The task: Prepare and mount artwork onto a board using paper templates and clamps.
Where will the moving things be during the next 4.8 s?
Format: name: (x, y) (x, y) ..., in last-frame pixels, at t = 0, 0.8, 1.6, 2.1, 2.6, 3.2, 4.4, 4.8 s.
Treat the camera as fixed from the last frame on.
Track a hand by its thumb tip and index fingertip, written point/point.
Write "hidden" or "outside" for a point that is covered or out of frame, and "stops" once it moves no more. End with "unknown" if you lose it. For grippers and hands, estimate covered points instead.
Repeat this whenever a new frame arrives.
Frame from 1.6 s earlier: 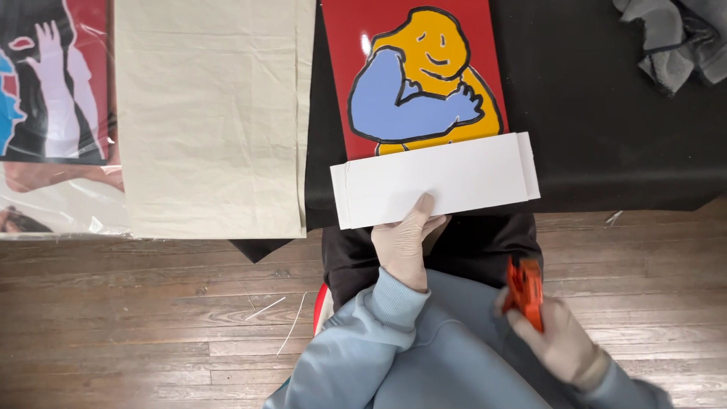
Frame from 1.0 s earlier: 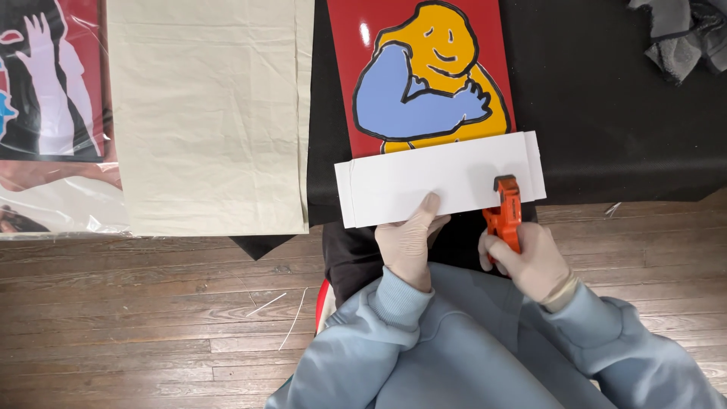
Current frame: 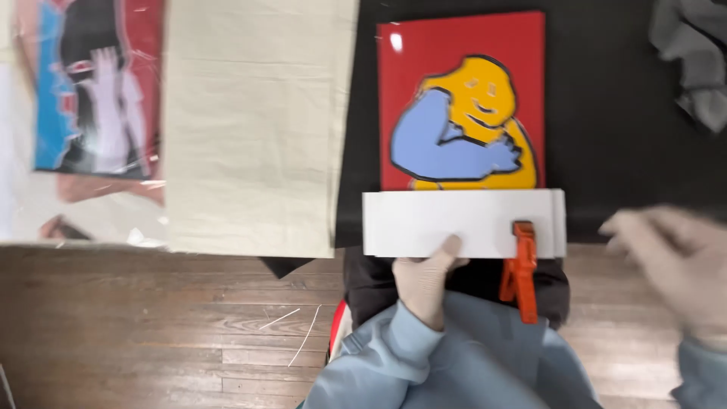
orange spring clamp: hidden outside (631, 164) (669, 279) (504, 311) (516, 303) (463, 315) (445, 283)
red artwork board with yellow figure: (462, 119) (475, 119) (451, 116) (466, 107) (459, 109) (457, 119) (473, 116) (477, 116)
folded white paper strip: (463, 224) (478, 226) (459, 217) (466, 210) (470, 214) (471, 222) (484, 220) (488, 220)
left hand: (448, 233)/(438, 219) (461, 239)/(453, 228) (448, 234)/(441, 222) (453, 230)/(445, 218) (459, 237)/(454, 228) (402, 245)/(405, 230) (419, 234)/(416, 219) (421, 232)/(417, 218)
right hand: (600, 214)/(596, 216) outside (656, 192)/(696, 145) (631, 356)/(607, 291) (474, 335)/(476, 257) (486, 317)/(478, 248) (454, 336)/(449, 334) (435, 300)/(435, 307)

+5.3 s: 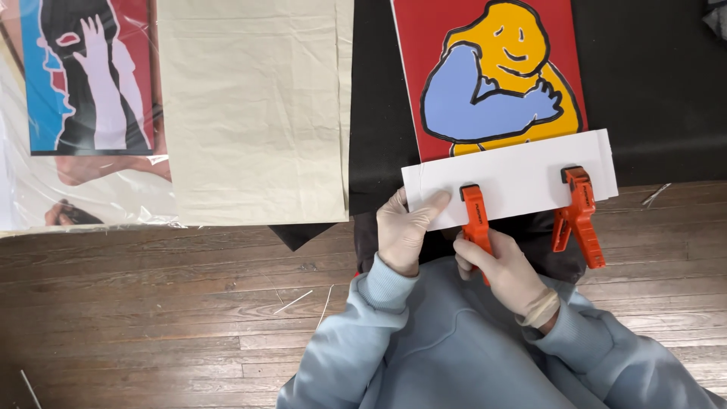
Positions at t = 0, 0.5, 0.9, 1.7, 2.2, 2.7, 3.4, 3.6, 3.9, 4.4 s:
orange spring clamp: (476, 219) (565, 236) stops
large white paper sheet: hidden hidden hidden outside outside outside outside outside outside (500, 17)
red artwork board with yellow figure: (490, 74) (484, 60) (472, 63) (489, 111) (499, 137) stops
folded white paper strip: (509, 181) (493, 169) (475, 176) (493, 219) (511, 221) stops
left hand: (443, 197)/(437, 184) (428, 182)/(420, 175) (411, 183)/(392, 182) (590, 201)/(558, 161) (570, 221)/(554, 169) (587, 213)/(558, 165) (611, 194)/(578, 159) (624, 191)/(585, 154) (631, 187)/(588, 150) (626, 185)/(568, 157)
right hand: (459, 243)/(459, 253) (594, 286)/(592, 259) (586, 205)/(579, 167) (645, 241)/(618, 206) outside outside outside outside outside (572, 10)/outside

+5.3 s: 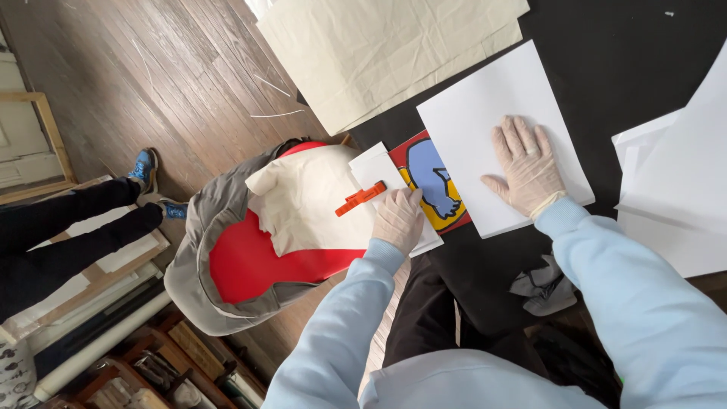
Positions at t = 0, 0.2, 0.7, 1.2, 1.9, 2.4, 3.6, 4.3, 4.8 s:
gray cloth: (543, 287) (543, 287) (543, 287) (548, 278) (500, 168) (474, 105) (545, 233) (478, 121) (476, 122)
left hand: (420, 217)/(421, 191) (444, 205)/(441, 172) (475, 199)/(478, 140) (472, 202)/(473, 143) stops
right hand: (482, 179)/(497, 128) (480, 179)/(495, 128) (495, 180)/(505, 138) (546, 285)/(560, 263) (511, 190)/(501, 161) (494, 124)/(475, 99) (561, 245)/(546, 223) (504, 149)/(484, 121) (502, 148)/(481, 121)

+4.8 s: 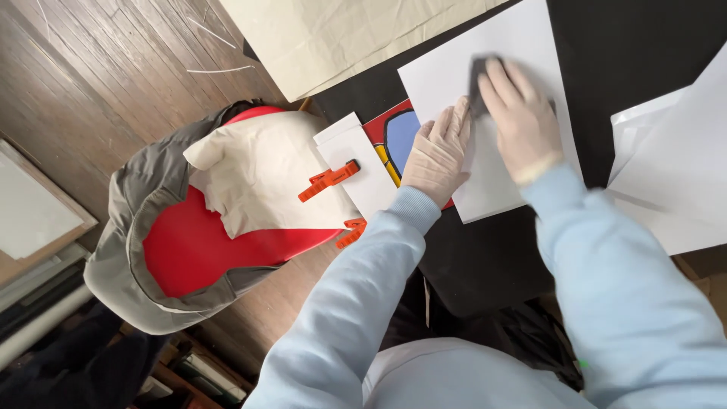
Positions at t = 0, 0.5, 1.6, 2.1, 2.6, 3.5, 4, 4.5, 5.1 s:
orange spring clamp: (352, 232) (352, 232) (352, 232) (352, 232) (352, 232) (352, 232) (381, 217) (337, 248) (651, 5)
large white paper sheet: (491, 108) (491, 108) (488, 105) (504, 106) (695, 125) (671, 140) stops
gray cloth: (486, 83) (527, 202) (599, 231) stops
left hand: (468, 179)/(466, 109) (465, 182)/(463, 109) (469, 170)/(454, 124) (477, 164)/(453, 116) (464, 158)/(449, 118) (410, 205)/(396, 194) (378, 230)/(368, 215) (345, 254)/(335, 236) (627, 31)/outside
right hand: (505, 115)/(486, 82) (545, 226)/(526, 197) (538, 166)/(579, 141) (587, 163)/(597, 156) (726, 180)/outside (461, 179)/(465, 134) (458, 177)/(465, 131) (467, 173)/(475, 128) (453, 187)/(457, 163)

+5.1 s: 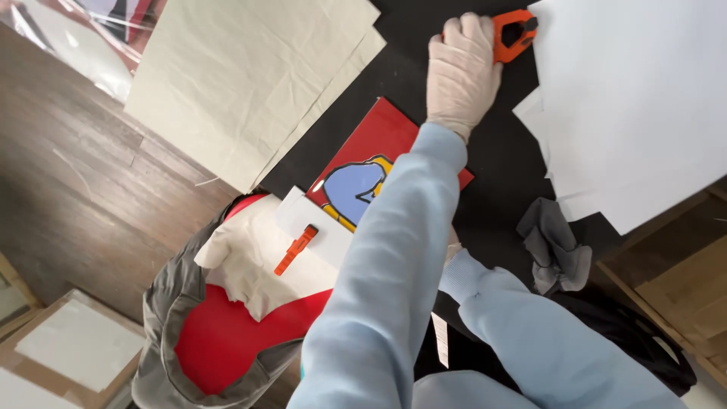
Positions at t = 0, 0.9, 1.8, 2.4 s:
orange spring clamp: (296, 249) (305, 231) outside outside
folded white paper strip: (315, 226) (315, 226) (315, 226) (333, 221)
left hand: (497, 62)/(480, 20) (298, 247)/(292, 239) outside (356, 216)/(301, 224)
right hand: (410, 226)/(407, 203) (395, 219)/(387, 178) (397, 202)/(397, 183) (402, 214)/(393, 172)

